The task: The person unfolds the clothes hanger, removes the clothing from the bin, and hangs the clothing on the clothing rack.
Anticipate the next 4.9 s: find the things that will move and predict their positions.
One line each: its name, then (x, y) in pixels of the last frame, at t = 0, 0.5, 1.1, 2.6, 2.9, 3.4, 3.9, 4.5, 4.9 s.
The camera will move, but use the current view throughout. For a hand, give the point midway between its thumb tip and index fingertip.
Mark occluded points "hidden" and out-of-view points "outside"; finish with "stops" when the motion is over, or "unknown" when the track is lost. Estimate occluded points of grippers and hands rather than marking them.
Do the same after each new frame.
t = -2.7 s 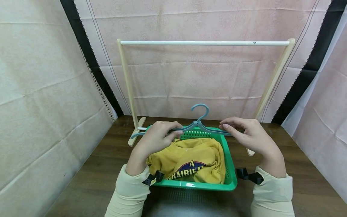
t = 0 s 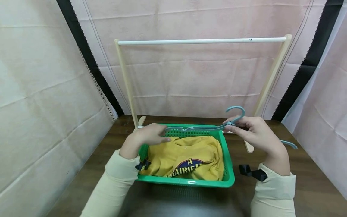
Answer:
light blue folding clothes hanger: (228, 125) (233, 125) (233, 125) (230, 126) (225, 126) (222, 125) (221, 125) (216, 123) (211, 122)
yellow printed T-shirt: (188, 159) (188, 159) (186, 158) (184, 157) (184, 156) (184, 156) (184, 155) (181, 154) (181, 154)
left hand: (169, 135) (167, 142) (166, 143) (165, 133) (168, 129) (173, 128) (175, 129) (174, 127) (173, 125)
right hand: (226, 128) (230, 128) (229, 128) (226, 129) (222, 130) (219, 129) (218, 128) (213, 127) (206, 127)

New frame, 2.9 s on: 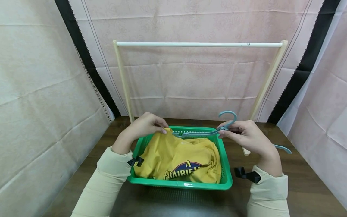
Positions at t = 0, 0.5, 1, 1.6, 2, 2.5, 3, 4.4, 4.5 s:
light blue folding clothes hanger: (223, 128) (221, 127) (219, 127) (215, 126) (209, 125) (207, 125) (206, 123) (188, 125) (188, 125)
left hand: (167, 131) (172, 130) (173, 131) (172, 129) (172, 127) (176, 130) (177, 130) (184, 129) (184, 128)
right hand: (220, 132) (218, 131) (217, 130) (211, 129) (205, 129) (202, 128) (202, 126) (188, 130) (188, 130)

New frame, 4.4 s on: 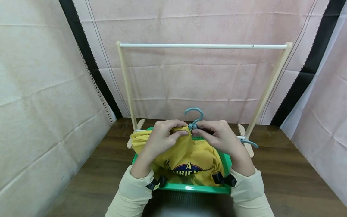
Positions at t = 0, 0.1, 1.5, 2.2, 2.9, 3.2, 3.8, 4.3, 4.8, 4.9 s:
light blue folding clothes hanger: (192, 127) (191, 126) (182, 118) (174, 113) (154, 109) (152, 109) (156, 114) (162, 118) (171, 120) (170, 119)
yellow printed T-shirt: (184, 160) (184, 160) (182, 158) (176, 157) (173, 155) (175, 154) (180, 153) (183, 155) (183, 156) (181, 157)
left hand: (187, 130) (188, 130) (180, 124) (173, 121) (154, 115) (152, 116) (153, 121) (160, 125) (168, 127) (167, 125)
right hand: (192, 132) (191, 131) (194, 133) (191, 151) (212, 149) (220, 139) (231, 135) (231, 133) (214, 128) (210, 130)

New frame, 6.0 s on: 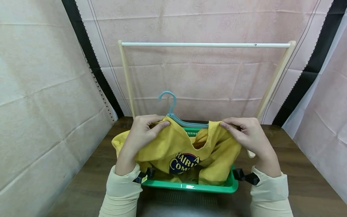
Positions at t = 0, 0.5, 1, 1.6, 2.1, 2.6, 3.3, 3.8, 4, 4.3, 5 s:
light blue folding clothes hanger: (171, 116) (184, 122) (183, 121) (187, 123) (192, 123) (195, 126) (191, 128) (195, 123) (194, 123) (196, 124) (192, 122)
left hand: (169, 123) (181, 130) (180, 128) (183, 129) (182, 129) (181, 137) (184, 137) (174, 130) (173, 133) (177, 135) (176, 133)
right hand: (219, 127) (205, 127) (212, 132) (209, 137) (206, 134) (205, 134) (203, 135) (218, 135) (218, 135) (212, 137) (222, 136)

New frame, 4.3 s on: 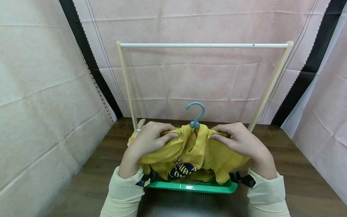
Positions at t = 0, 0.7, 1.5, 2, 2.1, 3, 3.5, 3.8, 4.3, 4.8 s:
light blue folding clothes hanger: (195, 125) (190, 123) (188, 122) (201, 106) (203, 103) (218, 54) (214, 60) (214, 62) stops
yellow printed T-shirt: (187, 160) (186, 159) (185, 158) (187, 148) (188, 145) (198, 114) (198, 120) stops
left hand: (176, 136) (174, 134) (175, 132) (165, 118) (166, 120) (171, 127) stops
right hand: (210, 137) (221, 136) (220, 135) (229, 123) (230, 120) (242, 70) (239, 73) (238, 76) stops

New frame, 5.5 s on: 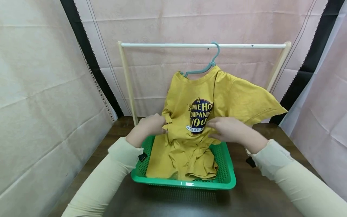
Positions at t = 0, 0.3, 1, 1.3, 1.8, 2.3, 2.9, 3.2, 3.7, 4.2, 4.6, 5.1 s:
yellow printed T-shirt: (199, 122) (199, 121) (200, 123) (202, 118) (202, 113) (202, 118) (202, 118) (203, 119) (202, 118) (204, 111) (206, 103) (204, 100)
right hand: (207, 131) (210, 135) (219, 132) (222, 118) (220, 104) (206, 130) (206, 134) (207, 132) (208, 129) (213, 114) (219, 107) (217, 100)

